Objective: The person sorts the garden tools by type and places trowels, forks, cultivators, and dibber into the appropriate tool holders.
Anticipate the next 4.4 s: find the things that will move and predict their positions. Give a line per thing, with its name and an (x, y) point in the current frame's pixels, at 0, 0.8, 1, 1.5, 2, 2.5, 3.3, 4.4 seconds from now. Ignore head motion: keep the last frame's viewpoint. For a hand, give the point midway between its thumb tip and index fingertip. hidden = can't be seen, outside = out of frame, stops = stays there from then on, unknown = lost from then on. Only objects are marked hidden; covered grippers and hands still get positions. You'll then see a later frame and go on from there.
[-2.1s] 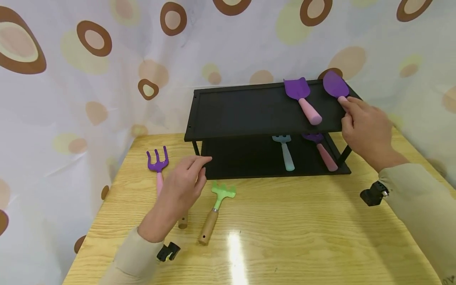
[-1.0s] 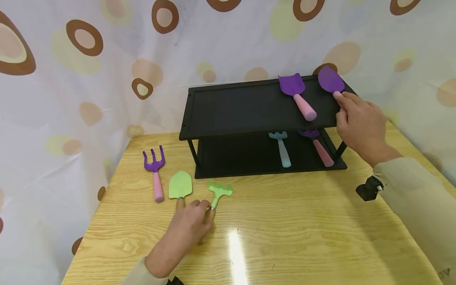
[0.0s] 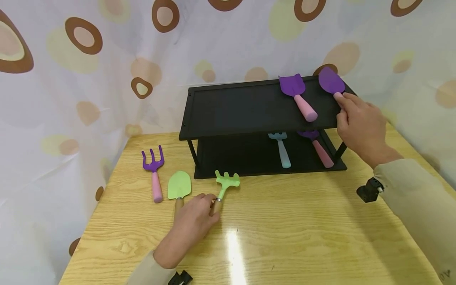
green hand rake with wooden handle: (220, 197) (241, 179) (244, 179) (247, 174) (249, 171) (249, 172) (249, 172) (247, 158)
left hand: (223, 203) (243, 189) (248, 187) (254, 181) (255, 176) (255, 179) (262, 206) (259, 190)

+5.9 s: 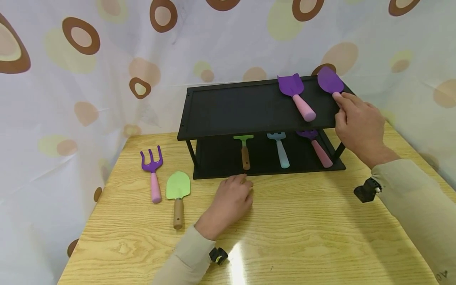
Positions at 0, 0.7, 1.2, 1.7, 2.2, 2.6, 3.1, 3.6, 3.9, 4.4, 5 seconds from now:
green trowel with wooden handle: (178, 198) (178, 198) (178, 198) (178, 196) (178, 196) (179, 196) (179, 196) (180, 193) (176, 187) (169, 167) (167, 145)
left hand: (256, 187) (214, 187) (193, 190) (191, 201) (189, 206) (189, 207) (190, 208) (189, 202) (185, 194) (178, 175) (177, 155)

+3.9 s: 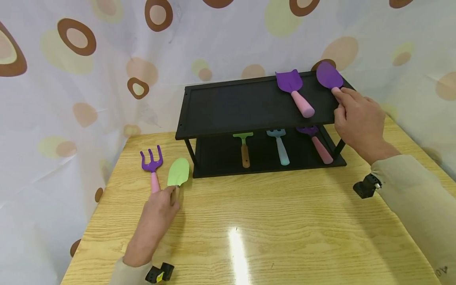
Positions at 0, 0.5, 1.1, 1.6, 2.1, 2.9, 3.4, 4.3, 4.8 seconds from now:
green trowel with wooden handle: (175, 186) (167, 166) (165, 145) (169, 129) (197, 118) (222, 112) (225, 107) (227, 104) (227, 104)
left hand: (185, 193) (177, 174) (175, 154) (179, 141) (206, 131) (228, 128) (233, 121) (235, 113) (233, 113)

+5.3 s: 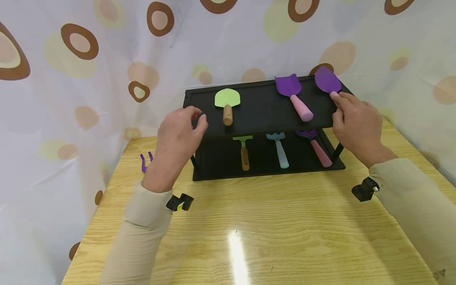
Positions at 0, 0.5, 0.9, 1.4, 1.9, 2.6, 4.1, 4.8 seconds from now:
purple three-pronged fork with pink handle: (152, 175) (152, 175) (152, 175) (152, 175) (153, 175) (154, 174) (155, 174) (155, 191)
left hand: (210, 118) (181, 137) (174, 154) (172, 170) (173, 184) (165, 180) (163, 180) (159, 193)

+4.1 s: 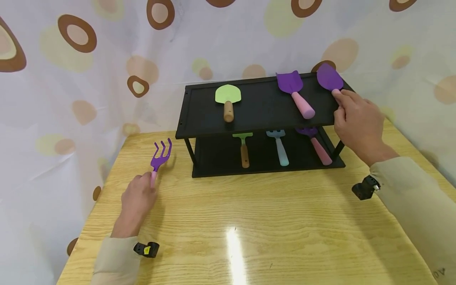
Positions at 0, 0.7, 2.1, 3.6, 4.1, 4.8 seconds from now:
purple three-pronged fork with pink handle: (155, 171) (154, 188) (193, 177) (212, 163) stops
left hand: (162, 177) (158, 190) (196, 182) (220, 177) (218, 173) (220, 201)

